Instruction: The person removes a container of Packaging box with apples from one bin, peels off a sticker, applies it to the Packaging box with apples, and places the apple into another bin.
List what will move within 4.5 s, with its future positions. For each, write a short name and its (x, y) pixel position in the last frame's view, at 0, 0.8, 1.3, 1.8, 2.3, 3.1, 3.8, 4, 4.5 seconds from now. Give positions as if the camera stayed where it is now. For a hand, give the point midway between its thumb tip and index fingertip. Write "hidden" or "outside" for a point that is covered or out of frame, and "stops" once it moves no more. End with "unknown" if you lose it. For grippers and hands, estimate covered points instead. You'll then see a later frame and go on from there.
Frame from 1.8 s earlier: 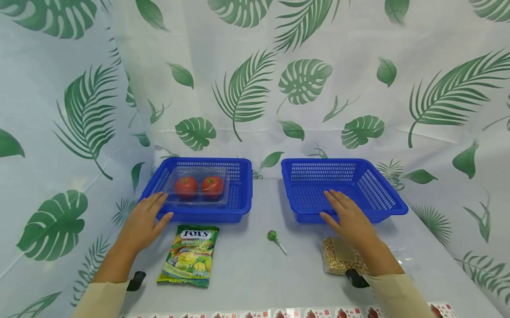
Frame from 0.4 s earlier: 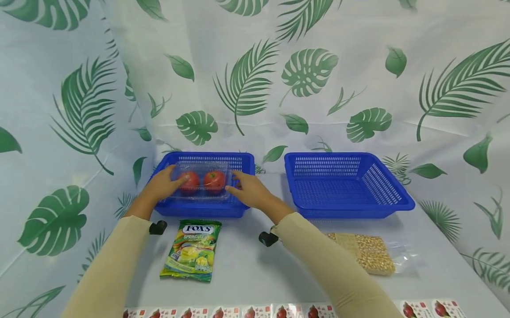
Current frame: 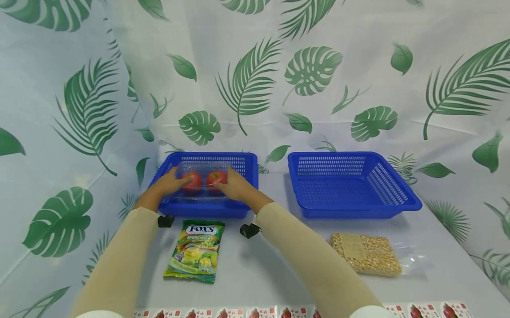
clear plastic box with two apples: (204, 180) (205, 181) (206, 181) (205, 176) (205, 173) (209, 171) (218, 182) (220, 187) (236, 209)
left hand: (194, 170) (191, 174) (188, 176) (186, 170) (184, 166) (183, 166) (188, 172) (190, 177) (205, 194)
right hand: (230, 173) (234, 183) (234, 184) (237, 177) (239, 172) (250, 170) (264, 181) (268, 185) (289, 206)

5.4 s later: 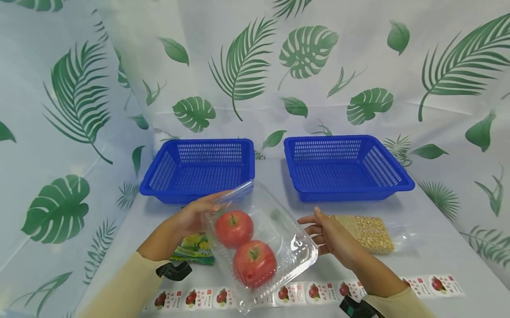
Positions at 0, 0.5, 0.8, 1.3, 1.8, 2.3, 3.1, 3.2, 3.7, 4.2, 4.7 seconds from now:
clear plastic box with two apples: (259, 245) (268, 253) (266, 249) (266, 266) (279, 267) (283, 268) (280, 260) (279, 259) (273, 255) stops
single apple label sticker: hidden hidden hidden (138, 300) (138, 300) (138, 300) (138, 300) (134, 298) (137, 290) (141, 281) (176, 280)
left hand: (236, 201) (247, 205) (239, 205) (226, 233) (235, 244) (237, 262) (217, 292) (207, 293) (190, 302) (168, 287) (201, 287)
right hand: (313, 214) (295, 222) (303, 231) (312, 246) (317, 238) (318, 230) (318, 233) (318, 231) (316, 229) stops

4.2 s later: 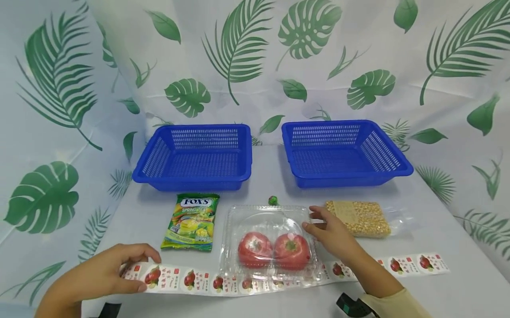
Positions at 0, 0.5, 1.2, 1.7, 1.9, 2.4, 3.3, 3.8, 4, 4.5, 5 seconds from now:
single apple label sticker: (134, 271) (171, 270) (253, 268) (254, 266) (262, 249) (271, 237) (272, 234) (260, 244) (260, 250) (264, 253) (265, 254)
left hand: (163, 276) (197, 276) (272, 281) (268, 221) (257, 224) (272, 258) (276, 262) (278, 262) (279, 262) (275, 263) (274, 263)
right hand: (314, 215) (312, 217) (278, 251) (279, 273) (284, 263) (287, 250) (284, 256) (278, 255) stops

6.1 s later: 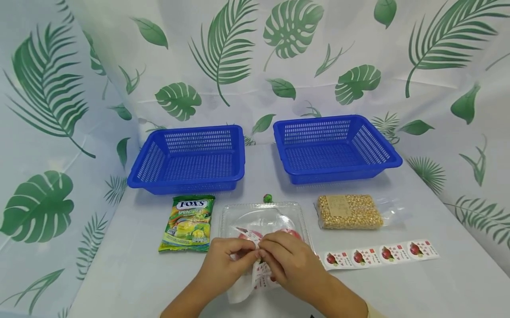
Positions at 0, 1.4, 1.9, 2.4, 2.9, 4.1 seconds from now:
left hand: (269, 252) (266, 254) (265, 253) (256, 258) (248, 270) (223, 278)
right hand: (269, 248) (272, 244) (271, 247) (275, 242) (275, 243) (278, 240)

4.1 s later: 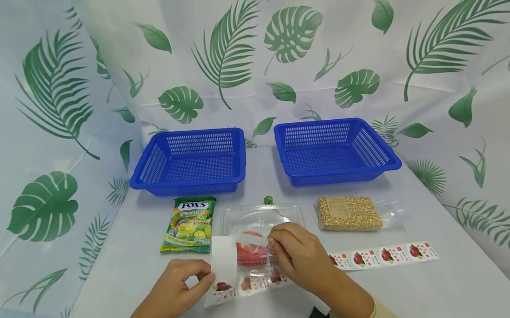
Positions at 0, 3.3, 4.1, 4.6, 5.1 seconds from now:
single apple label sticker: (253, 239) (284, 219) (260, 234) stops
left hand: (224, 277) (148, 267) (260, 229) (262, 227) (266, 222)
right hand: (278, 240) (299, 222) (284, 239) (277, 251) (278, 231)

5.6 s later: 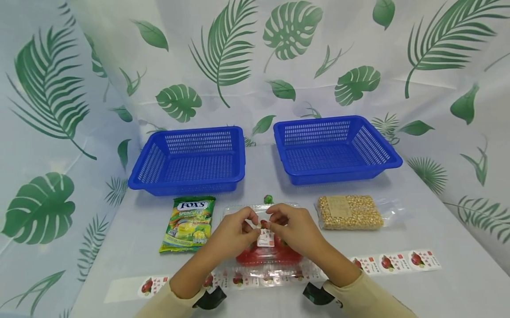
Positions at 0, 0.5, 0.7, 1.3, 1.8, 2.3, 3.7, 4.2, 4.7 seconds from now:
left hand: (267, 229) (261, 229) (261, 232) (264, 236) (264, 237) (265, 235) (270, 251) stops
right hand: (275, 220) (274, 214) (275, 214) (272, 217) (272, 219) (274, 217) (276, 240) (271, 242) (270, 233)

